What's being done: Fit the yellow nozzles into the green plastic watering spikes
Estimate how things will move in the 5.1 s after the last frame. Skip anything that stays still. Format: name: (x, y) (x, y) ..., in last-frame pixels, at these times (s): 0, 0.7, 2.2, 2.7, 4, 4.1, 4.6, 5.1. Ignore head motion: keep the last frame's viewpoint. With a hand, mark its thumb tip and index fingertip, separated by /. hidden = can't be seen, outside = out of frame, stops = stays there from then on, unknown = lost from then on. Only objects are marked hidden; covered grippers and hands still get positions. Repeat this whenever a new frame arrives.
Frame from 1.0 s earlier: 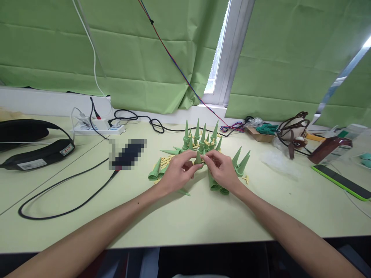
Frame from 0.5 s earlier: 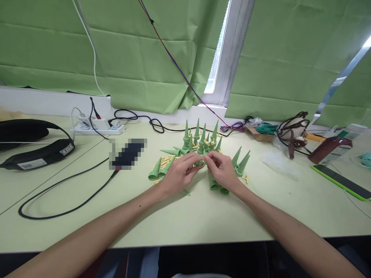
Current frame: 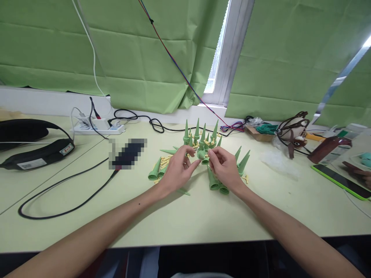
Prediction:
green plastic watering spike: (201, 154) (203, 164) (201, 162) (201, 159) stops
left hand: (201, 160)/(197, 157) (201, 157)/(197, 169) (197, 165)/(200, 162) (198, 159)/(194, 160) (202, 163)/(199, 164) (202, 163)/(200, 164) (201, 165)/(204, 161) (199, 163)/(201, 156)

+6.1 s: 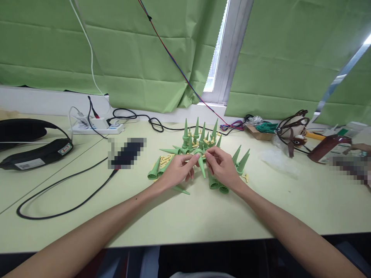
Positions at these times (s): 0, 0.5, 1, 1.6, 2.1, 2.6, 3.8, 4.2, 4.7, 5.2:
green plastic watering spike: (202, 164) (203, 165) (200, 159) (200, 161) (198, 161) (198, 159) (199, 156) (202, 156) (202, 156) (203, 162)
left hand: (200, 156)/(198, 169) (202, 159)/(195, 168) (204, 165)/(196, 162) (201, 166)/(197, 164) (195, 164)/(195, 165) (199, 152)/(199, 162) (202, 161)/(199, 158) (201, 162)/(201, 155) (200, 153)/(203, 170) (201, 156)/(201, 168)

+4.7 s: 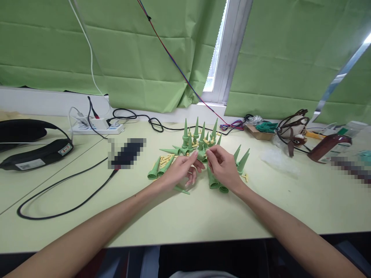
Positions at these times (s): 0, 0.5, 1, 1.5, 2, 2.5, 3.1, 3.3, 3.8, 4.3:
left hand: (199, 153)/(203, 170) (201, 156)/(201, 168) (205, 164)/(197, 165) (198, 163)/(200, 160) (203, 161)/(198, 166) (200, 154)/(200, 167) (203, 161)/(199, 165) (203, 161)/(197, 166) (199, 163)/(202, 163) (199, 164)/(202, 156)

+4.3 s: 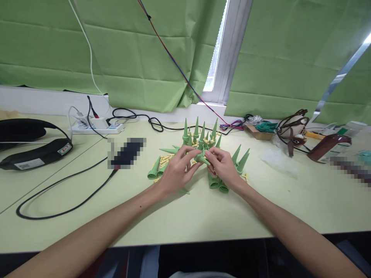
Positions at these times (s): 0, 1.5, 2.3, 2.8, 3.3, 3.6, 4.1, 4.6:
left hand: (199, 163)/(202, 156) (195, 163)/(200, 159) (200, 155)/(200, 165) (202, 161)/(197, 167) (200, 164)/(205, 160) stops
right hand: (205, 151)/(208, 160) (204, 153)/(207, 163) (203, 154)/(205, 161) (202, 155)/(206, 162) (203, 153)/(209, 164) (201, 154)/(208, 164) (203, 155)/(207, 164) (202, 155)/(208, 169)

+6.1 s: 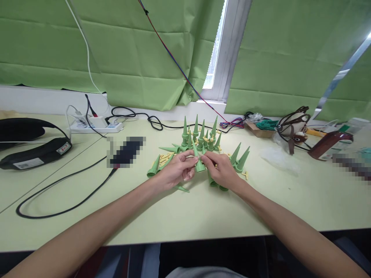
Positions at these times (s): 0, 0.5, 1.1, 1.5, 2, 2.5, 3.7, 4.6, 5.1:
yellow nozzle: hidden hidden (195, 164) (197, 166) (199, 169) stops
left hand: (201, 158)/(196, 159) (204, 162)/(199, 162) (199, 153)/(196, 164) (197, 153)/(194, 165) (199, 155)/(199, 167) (199, 154)/(198, 167) (200, 156)/(197, 168) (200, 155)/(197, 168) (199, 154)/(199, 166)
right hand: (203, 157)/(212, 167) (203, 155)/(213, 166) (198, 162)/(212, 170) (198, 165)/(210, 172) (196, 170)/(205, 176) (194, 171)/(207, 175) (195, 171)/(206, 175) (194, 171)/(205, 174) (194, 170)/(209, 176)

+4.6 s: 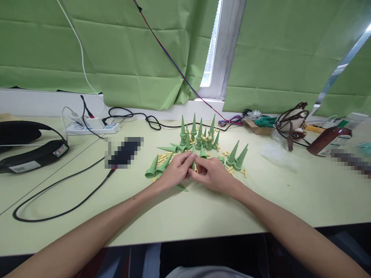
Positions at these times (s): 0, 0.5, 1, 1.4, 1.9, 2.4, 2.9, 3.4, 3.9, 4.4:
green plastic watering spike: (194, 164) (194, 164) (194, 162) (186, 158) (186, 159) (186, 156) hidden hidden hidden hidden
yellow nozzle: (196, 169) (197, 168) (195, 167) (191, 162) (190, 162) hidden hidden hidden hidden hidden
left hand: (197, 154)/(194, 167) (197, 154)/(197, 166) (195, 153)/(198, 161) (190, 149)/(187, 156) (189, 153)/(185, 157) (191, 157)/(187, 161) (192, 151)/(186, 149) (190, 151)/(186, 151) (192, 156)/(192, 159) (194, 157)/(194, 161)
right hand: (192, 170)/(203, 173) (192, 169)/(207, 175) (195, 174)/(210, 176) (202, 162)/(207, 167) (200, 162)/(194, 153) (198, 160)/(190, 154) (199, 163)/(191, 153) (200, 165)/(189, 154) (201, 169)/(194, 165) (198, 164)/(192, 156)

